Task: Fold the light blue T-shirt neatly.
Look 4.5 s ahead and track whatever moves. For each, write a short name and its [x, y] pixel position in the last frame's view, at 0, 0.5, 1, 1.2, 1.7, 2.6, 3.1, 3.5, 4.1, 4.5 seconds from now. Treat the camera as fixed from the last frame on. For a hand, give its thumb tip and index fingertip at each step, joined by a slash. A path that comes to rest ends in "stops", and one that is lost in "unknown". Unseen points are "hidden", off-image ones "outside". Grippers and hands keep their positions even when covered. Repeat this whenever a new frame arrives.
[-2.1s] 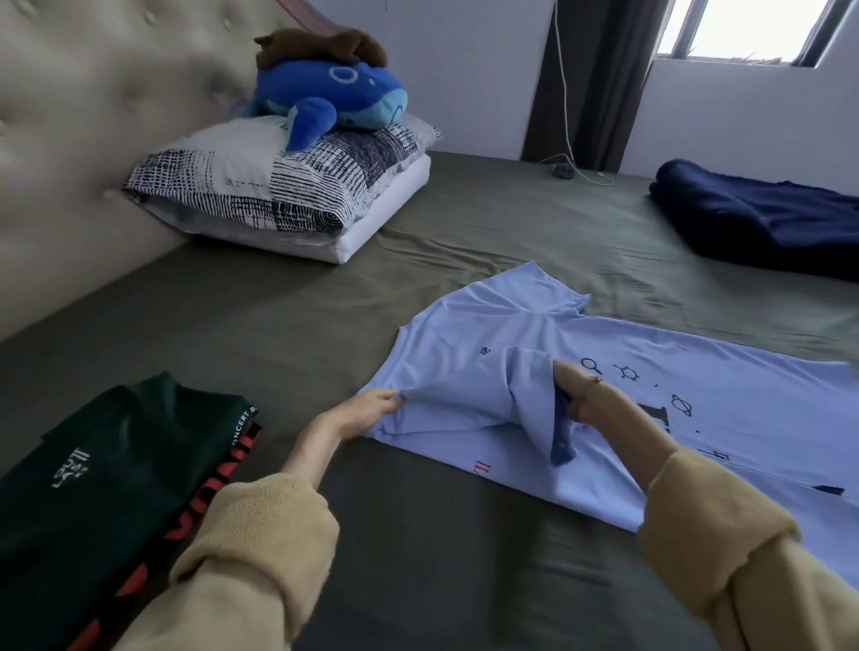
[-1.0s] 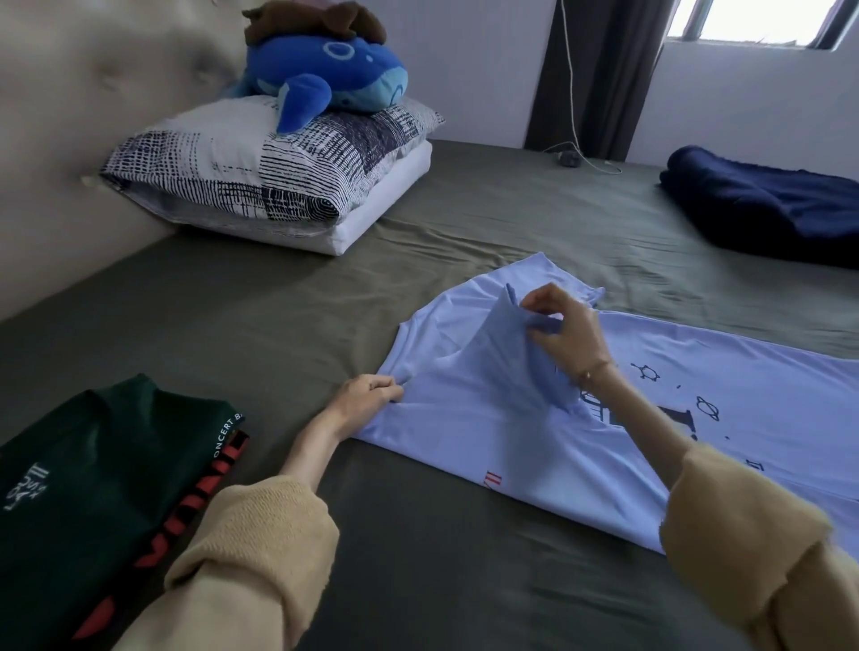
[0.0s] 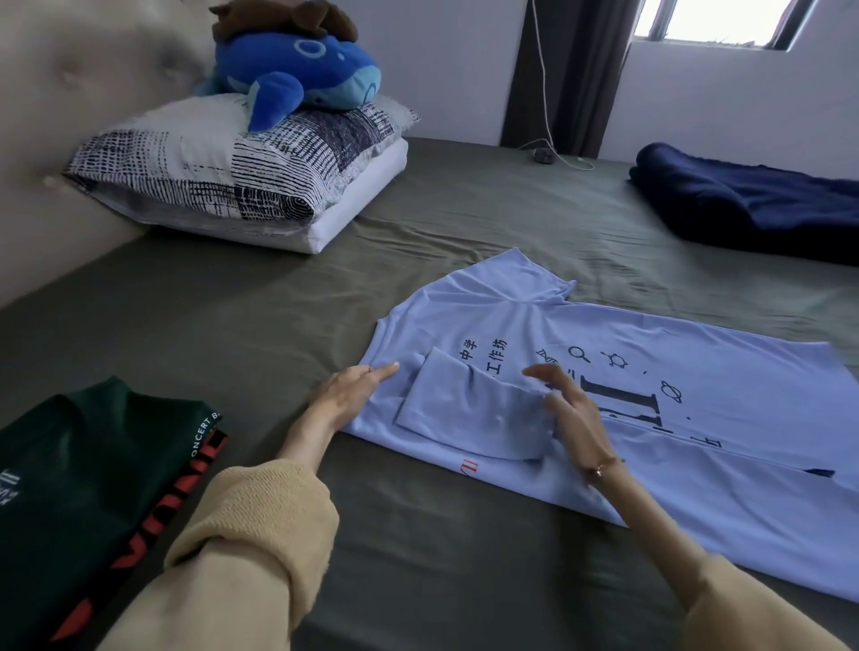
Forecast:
light blue T-shirt: [611, 403] [612, 402] [611, 406] [616, 406] [652, 416] [658, 429] [691, 554] outside outside [670, 611]
left hand: [398, 362]/[387, 378] [447, 346]/[422, 358] [429, 347]/[415, 343] [431, 369]/[438, 350] [500, 469]/[493, 397] [435, 467]/[497, 423] [407, 632]/[486, 547] outside outside/[491, 641] [564, 520]/[578, 498]
right hand: [538, 399]/[517, 379] [529, 402]/[537, 405] [536, 395]/[542, 407] [534, 391]/[540, 400] [684, 485]/[651, 450] [840, 591]/[785, 502] outside outside outside outside

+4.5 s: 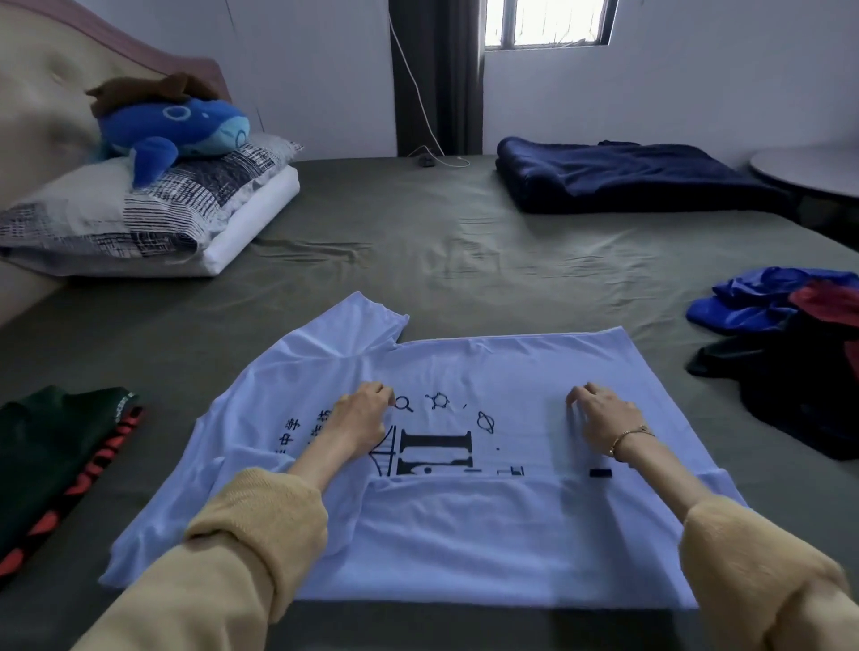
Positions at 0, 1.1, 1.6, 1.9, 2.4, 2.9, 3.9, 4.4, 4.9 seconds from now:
light blue T-shirt: [450, 450] [462, 464] [447, 478] [441, 478] [451, 482] [445, 482] [459, 484] [443, 478] [394, 488]
left hand: [373, 408]/[389, 396] [382, 382]/[390, 375] [361, 428]/[381, 423] [369, 442]/[385, 434] [416, 457]/[413, 466] [421, 403]/[435, 384] [476, 430]/[478, 397] [297, 417]/[309, 411] [228, 419]/[256, 451]
right hand: [593, 413]/[569, 398] [648, 430]/[623, 405] [683, 448]/[668, 445] [681, 458]/[664, 461] [654, 452]/[645, 462] [587, 421]/[584, 392] [562, 431]/[569, 394] [395, 394]/[409, 417] [306, 402]/[320, 404]

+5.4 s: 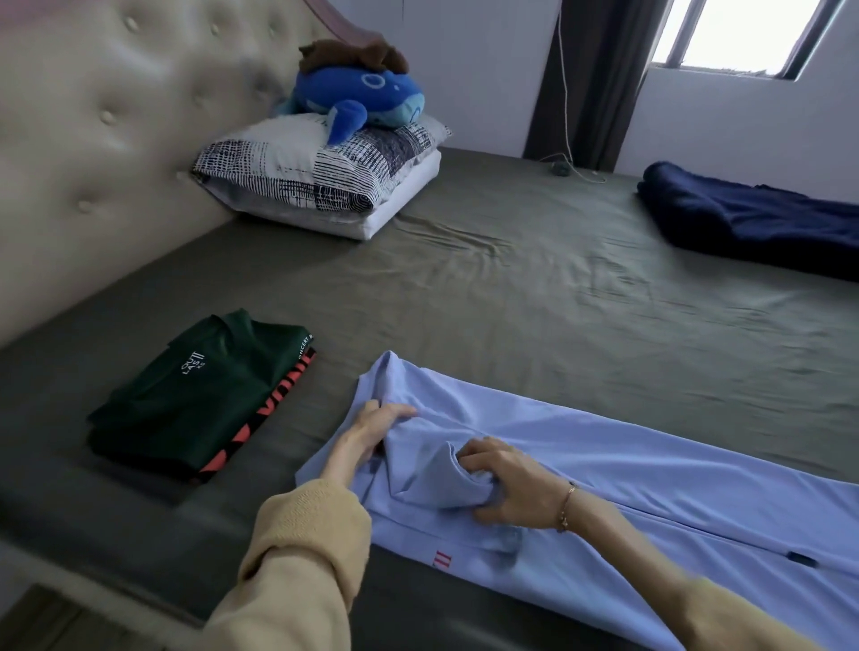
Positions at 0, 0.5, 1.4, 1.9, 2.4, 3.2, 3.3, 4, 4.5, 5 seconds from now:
light blue T-shirt: [570, 490] [565, 499] [566, 496] [581, 505] [590, 504] [576, 504] [577, 506] [571, 502] [520, 489] [483, 469]
left hand: [425, 400]/[409, 408] [402, 410]/[404, 419] [424, 419]/[387, 391] [406, 438]/[375, 392] [463, 426]/[454, 384] [772, 540]/[693, 465] [829, 572]/[735, 486] [683, 502]/[687, 486] [465, 437]/[472, 435] [384, 387]/[409, 414]
right hand: [477, 509]/[467, 487] [452, 389]/[455, 392] [496, 405]/[523, 384] [527, 462]/[550, 396] [490, 447]/[488, 421] outside outside [852, 524]/[849, 525] [566, 444]/[569, 431] [417, 397]/[425, 370]

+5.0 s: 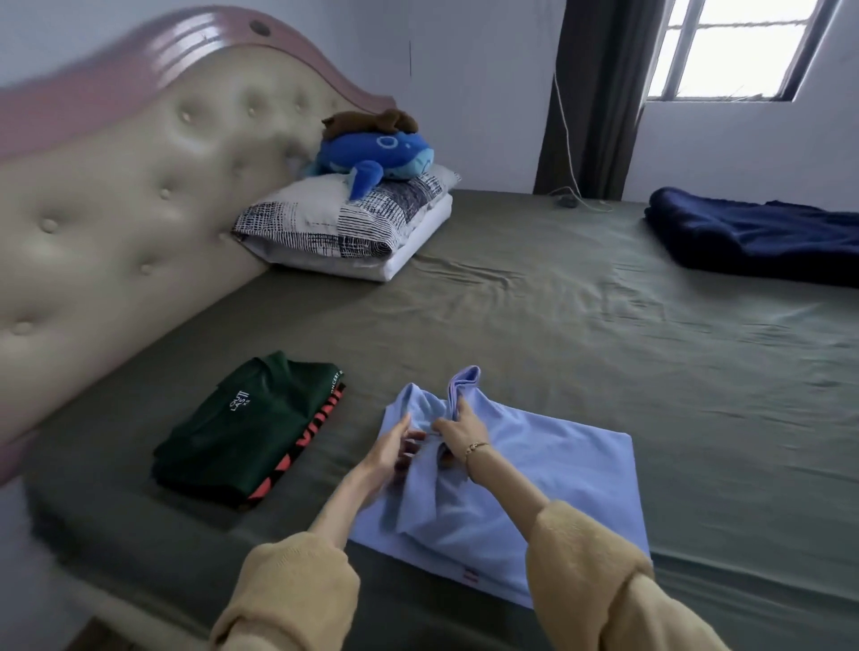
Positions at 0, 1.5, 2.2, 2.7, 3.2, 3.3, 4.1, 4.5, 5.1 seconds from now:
light blue T-shirt: [503, 490] [498, 492] [713, 555] [728, 563] [665, 546] [655, 543] [637, 532] [647, 514] [692, 449]
left hand: [407, 416]/[431, 440] [497, 482]/[493, 442] [726, 569]/[717, 515] [694, 537]/[703, 524] [593, 481]/[619, 511] [591, 468]/[615, 504] [597, 463]/[570, 466] [609, 444]/[604, 450] [631, 451]/[617, 466]
right hand: [437, 423]/[444, 398] [603, 485]/[626, 497] [851, 560]/outside outside [666, 475]/[668, 476] [636, 478]/[638, 479] [709, 491]/[743, 501] [699, 463]/[711, 468] [743, 482]/[738, 461]

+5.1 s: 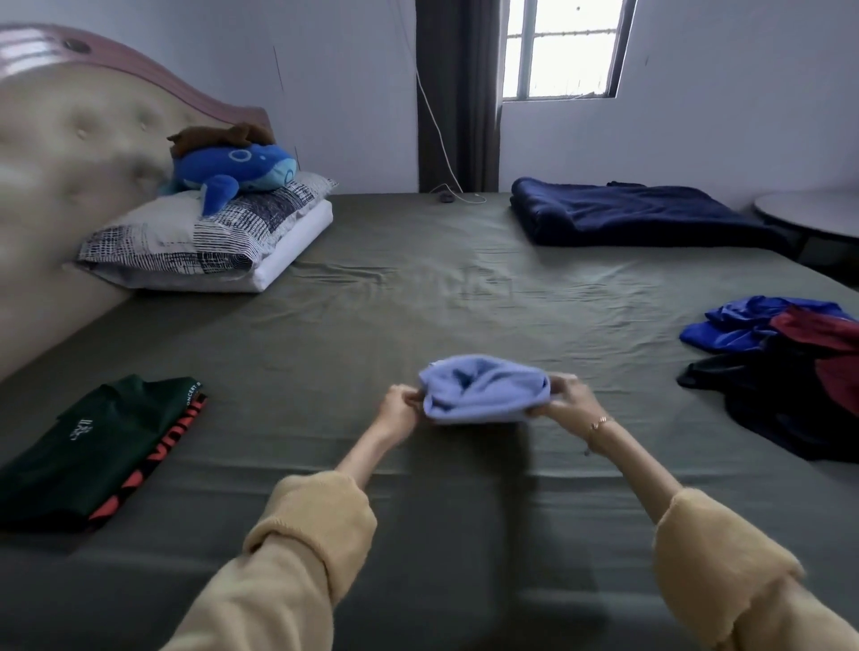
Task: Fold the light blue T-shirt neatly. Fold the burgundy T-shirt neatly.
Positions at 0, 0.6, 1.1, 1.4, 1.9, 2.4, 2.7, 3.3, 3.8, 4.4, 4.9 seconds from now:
light blue T-shirt: [483, 389] [486, 454] [477, 449] [429, 462] [300, 445] [86, 416] [62, 433] [81, 434] stops
left hand: [438, 401]/[426, 414] [448, 436]/[430, 463] [446, 443]/[431, 456] [391, 451]/[389, 473] [268, 425]/[272, 432] [48, 403]/[50, 412] [17, 421]/[28, 431] [43, 404]/[34, 395] [72, 399]/[62, 385] [334, 371]/[331, 352] [658, 392]/[655, 373]
right hand: [521, 407]/[520, 392] [546, 482]/[530, 489] [513, 410]/[525, 429] [469, 410]/[484, 420] [356, 389]/[361, 387] [170, 359]/[180, 355] [136, 375]/[149, 371] [156, 374]/[179, 356] [149, 380]/[159, 365] [396, 375]/[399, 350] [746, 418]/[743, 398]

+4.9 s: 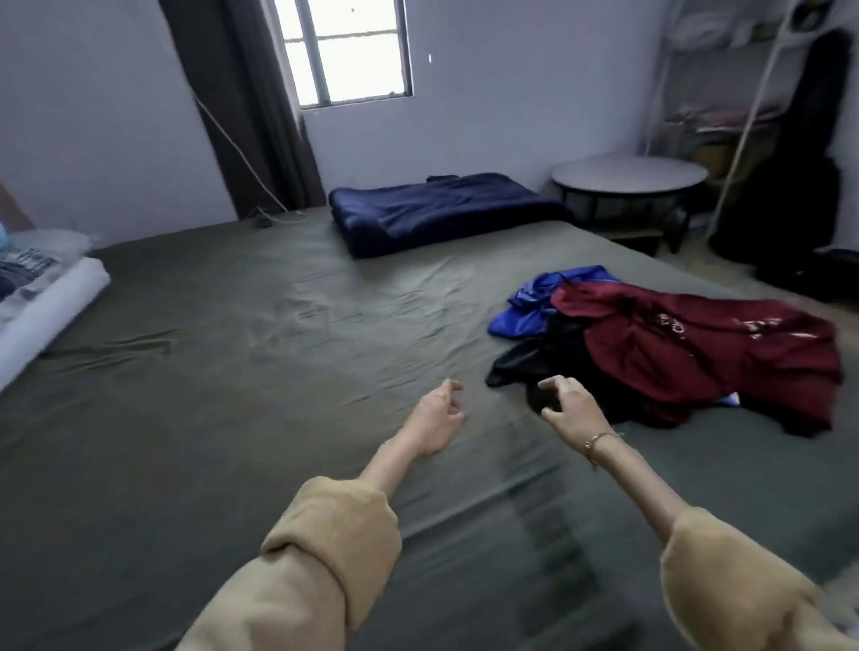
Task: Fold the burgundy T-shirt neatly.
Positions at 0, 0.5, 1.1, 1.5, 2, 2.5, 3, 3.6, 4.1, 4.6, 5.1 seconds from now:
burgundy T-shirt: [698, 346] [711, 343] [621, 382] [438, 457] [221, 553] [198, 581] [201, 581] [236, 550] [229, 537] [226, 537] [214, 542]
left hand: [457, 414]/[455, 391] [525, 401]/[524, 384] [474, 372]/[472, 389] [232, 460]/[234, 467] outside [4, 647]/outside outside/[21, 577] outside/[102, 585] [1, 584]/[4, 590] [96, 587]/[115, 571] [59, 586]/[74, 552]
right hand: [539, 413]/[536, 391] [654, 402]/[658, 390] [443, 403]/[441, 401] [379, 517]/[371, 484] [251, 538]/[246, 517] [276, 553]/[256, 535] [283, 529]/[296, 506] [301, 543]/[315, 501] [322, 424]/[331, 422] [335, 505]/[332, 476] [347, 461]/[352, 458]

